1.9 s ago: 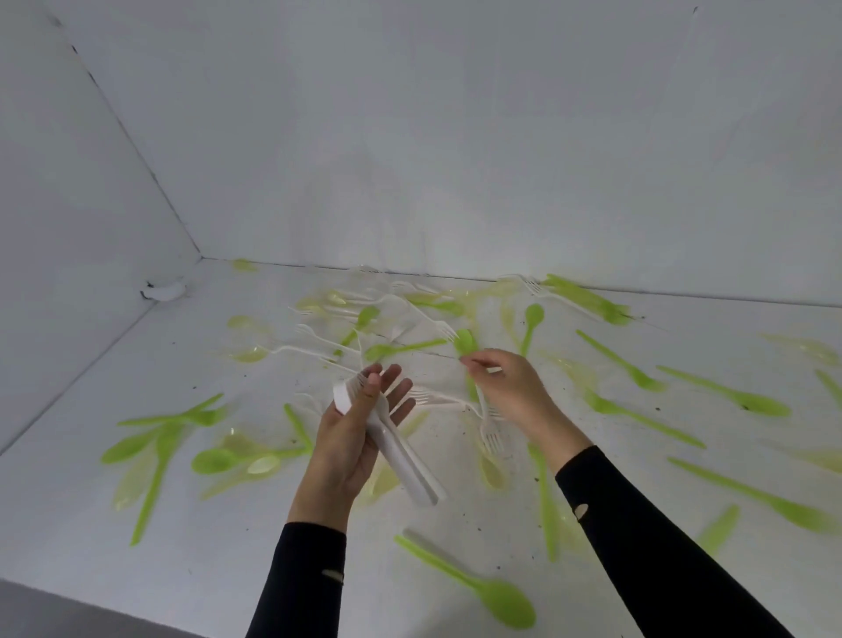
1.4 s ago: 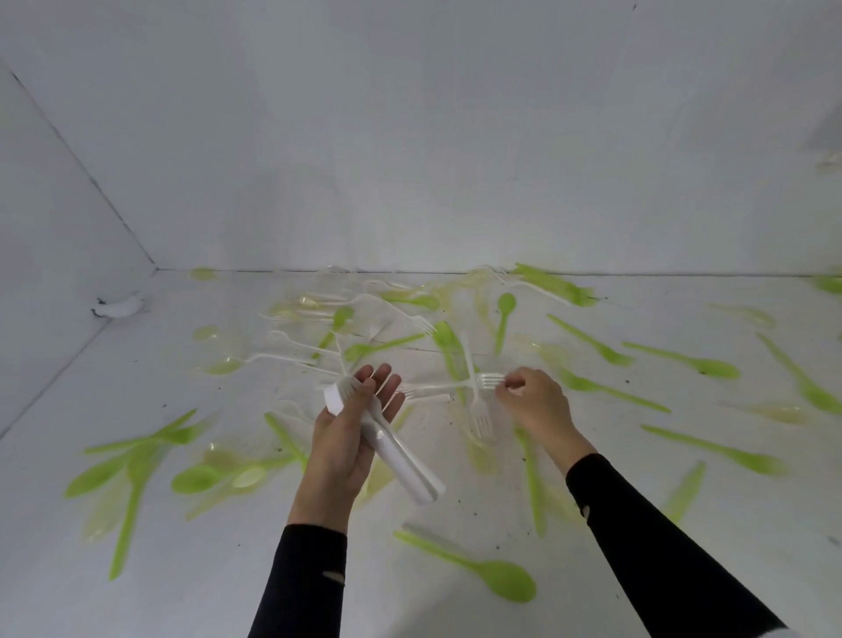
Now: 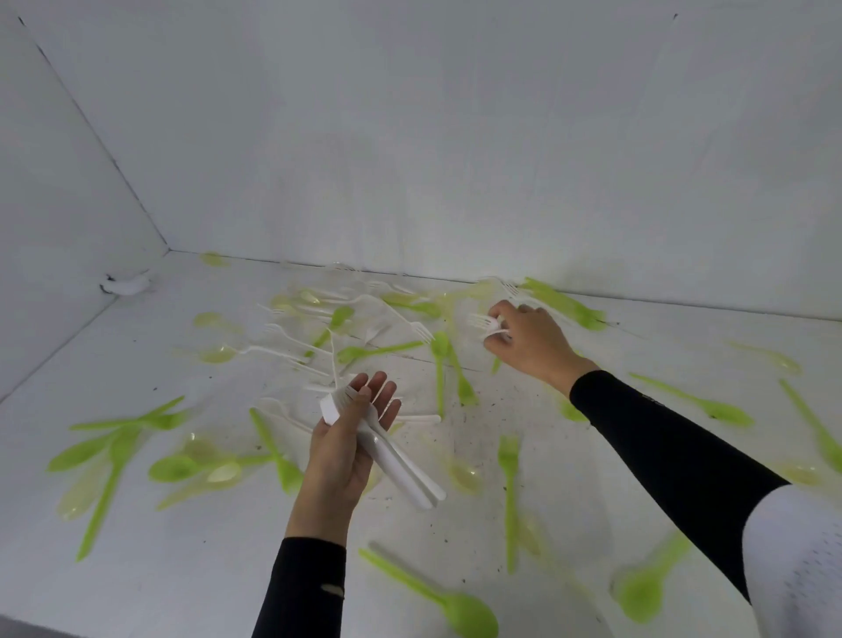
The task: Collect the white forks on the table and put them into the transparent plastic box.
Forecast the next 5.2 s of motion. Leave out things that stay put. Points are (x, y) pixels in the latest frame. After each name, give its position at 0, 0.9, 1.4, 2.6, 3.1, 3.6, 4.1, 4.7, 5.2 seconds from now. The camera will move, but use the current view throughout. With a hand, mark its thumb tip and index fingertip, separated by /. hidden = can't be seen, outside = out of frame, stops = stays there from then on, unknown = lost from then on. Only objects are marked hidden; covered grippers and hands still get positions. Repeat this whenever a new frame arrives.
stack of white plastic forks: (382, 450) (398, 422) (393, 405) (382, 426) (311, 448) (250, 442) (257, 432) (271, 428) (302, 425)
small bunch of white plastic forks: (497, 326) (537, 283) (507, 283) (490, 323) (345, 418) (312, 419) (318, 404) (337, 396) (343, 405)
left hand: (366, 393)/(370, 379) (390, 376)/(393, 365) (383, 358)/(385, 348) (363, 368)/(366, 355) (297, 388)/(297, 380) (211, 376)/(241, 369) (229, 368)/(255, 363) (256, 366)/(274, 367) (286, 360)/(307, 365)
right hand: (490, 335)/(495, 322) (543, 293)/(552, 285) (521, 290)/(523, 285) (464, 316)/(482, 330) (336, 418)/(359, 403) (260, 429)/(278, 444) (280, 411)/(304, 413) (285, 407)/(315, 408) (294, 412)/(316, 428)

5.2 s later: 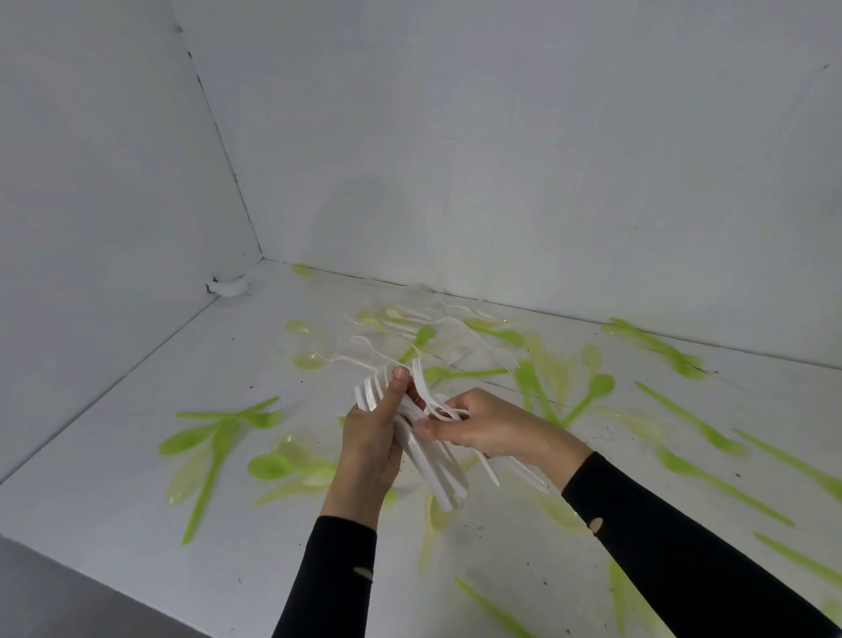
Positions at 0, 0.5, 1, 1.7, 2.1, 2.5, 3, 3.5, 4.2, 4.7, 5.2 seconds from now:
stack of white plastic forks: (412, 439) (414, 450) (413, 439) (397, 447) (402, 454) (399, 455) (401, 459) (397, 448) (361, 441) (372, 437) (351, 430)
small bunch of white plastic forks: (463, 424) (460, 434) (466, 432) (460, 416) (448, 414) (459, 421) (448, 431) (489, 429) hidden hidden hidden
few white plastic forks: hidden hidden hidden hidden hidden hidden hidden hidden (449, 426) (473, 411) (433, 393)
left hand: (406, 373)/(415, 380) (404, 376)/(419, 383) (394, 386)/(402, 367) (392, 381)/(397, 384) (405, 380)/(418, 396) (399, 389)/(406, 397) (407, 398)/(402, 397) (399, 388)/(401, 383) (351, 384)/(346, 378) (372, 382)/(377, 377) (353, 385)/(350, 371)
right hand: (413, 424)/(436, 443) (407, 437)/(421, 457) (413, 424)/(426, 440) (415, 405)/(419, 403) (415, 402)/(419, 395) (429, 382)/(415, 388) (416, 422)/(402, 406) (450, 372)/(446, 377) (433, 433)/(432, 416) (455, 377)/(447, 373) (416, 380)/(413, 396)

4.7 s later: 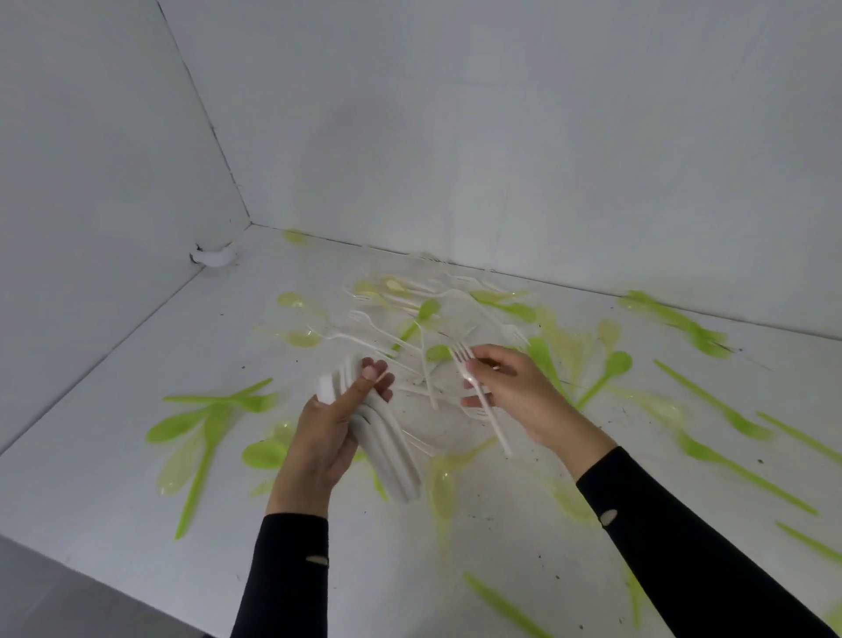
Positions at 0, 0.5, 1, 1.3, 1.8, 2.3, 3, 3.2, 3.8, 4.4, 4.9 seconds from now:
stack of white plastic forks: (374, 430) (351, 422) (311, 430) (291, 437) (340, 410) (412, 392) (417, 379) (414, 381) (449, 393) (484, 414) (655, 464)
few white plastic forks: (484, 400) (439, 379) (404, 391) (393, 374) (440, 332) (543, 339) (557, 358) (567, 348) (516, 348) (543, 423) hidden
left hand: (372, 372)/(378, 363) (352, 372)/(348, 356) (325, 375)/(316, 371) (305, 380)/(298, 373) (362, 353)/(355, 352) (452, 367)/(450, 361) (450, 392)/(461, 376) (447, 408)/(456, 381) (486, 355)/(486, 349) (507, 336)/(505, 341) (727, 422)/(703, 406)
right hand: (464, 362)/(455, 358) (420, 364)/(418, 381) (358, 393)/(363, 375) (370, 370)/(361, 361) (426, 329)/(437, 333) (524, 337)/(523, 340) (547, 353)/(553, 359) (562, 330)/(562, 337) (494, 323)/(489, 314) (499, 407)/(495, 358) (672, 494)/(688, 418)

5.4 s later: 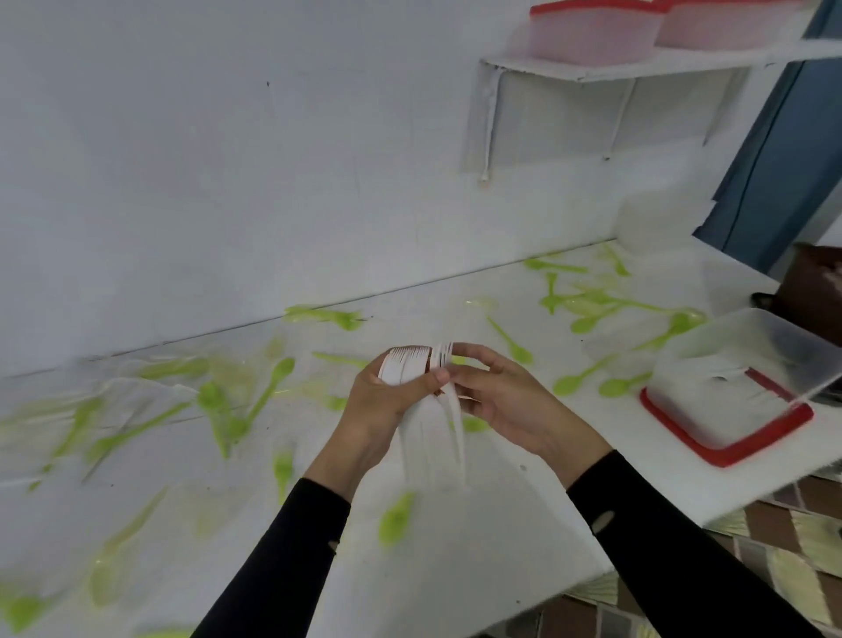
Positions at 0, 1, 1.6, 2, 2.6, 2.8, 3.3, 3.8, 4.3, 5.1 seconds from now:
stack of white plastic forks: (428, 414) (707, 358) (753, 304) (748, 308) (764, 338) (767, 367) (731, 385) (723, 380) stops
left hand: (451, 377)/(434, 361) (752, 318)/(732, 310) (751, 264)/(759, 265) (772, 285)/(736, 269) (755, 359)/(744, 334) (762, 380)/(750, 360) (731, 402)/(711, 376) (729, 388)/(702, 356) (729, 394)/(701, 363) (708, 339)/(693, 342)
right hand: (447, 374)/(439, 356) (714, 368)/(711, 325) (744, 327)/(761, 290) (738, 321)/(736, 308) (831, 317)/(781, 266) (814, 381)/(760, 353) (774, 394)/(759, 375) (762, 397)/(737, 361) (766, 389)/(735, 363) (706, 328)/(712, 327)

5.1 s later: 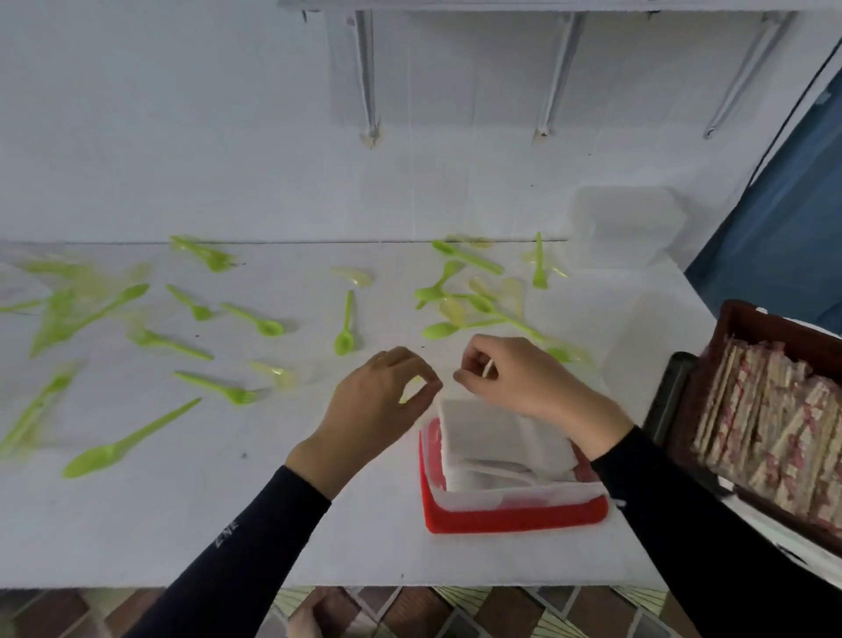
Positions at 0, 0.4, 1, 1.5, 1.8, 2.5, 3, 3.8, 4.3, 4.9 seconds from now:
handful of white plastic forks: hidden hidden hidden outside (12, 275) outside outside outside outside outside
left hand: (441, 387)/(435, 385) (117, 428)/(117, 434) outside outside outside outside outside outside outside outside
right hand: (454, 373)/(468, 374) (139, 429)/(157, 425) outside (8, 301)/(6, 287) (30, 295)/(35, 285) outside outside/(6, 281) outside outside outside

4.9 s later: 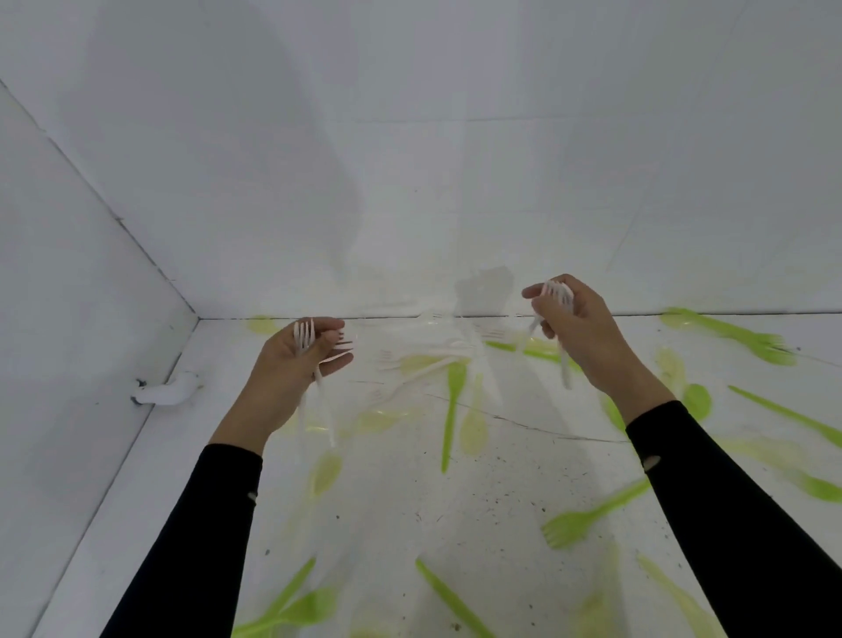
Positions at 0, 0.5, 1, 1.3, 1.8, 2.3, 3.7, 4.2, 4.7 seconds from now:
handful of white plastic forks: (313, 362) (303, 337) (337, 356) (396, 346) (415, 371) (346, 386) (372, 321) (380, 320) (373, 319)
handful of white plastic forks: (558, 316) (492, 327) (492, 356) (552, 325) (531, 289) (512, 339) (469, 318) (466, 322) (493, 319)
left hand: (339, 335)/(343, 332) (288, 294)/(306, 299) (330, 318)/(347, 311) (426, 342)/(415, 348) (442, 381)/(428, 368) (380, 400)/(341, 390) (401, 315)/(383, 322) (399, 314)/(393, 323) (407, 299)/(392, 308)
right hand: (532, 298)/(533, 306) (475, 327)/(477, 346) (472, 355)/(471, 351) (510, 317)/(523, 326) (510, 299)/(517, 272) (498, 347)/(511, 330) (454, 322)/(460, 301) (446, 319)/(448, 296) (474, 321)/(466, 306)

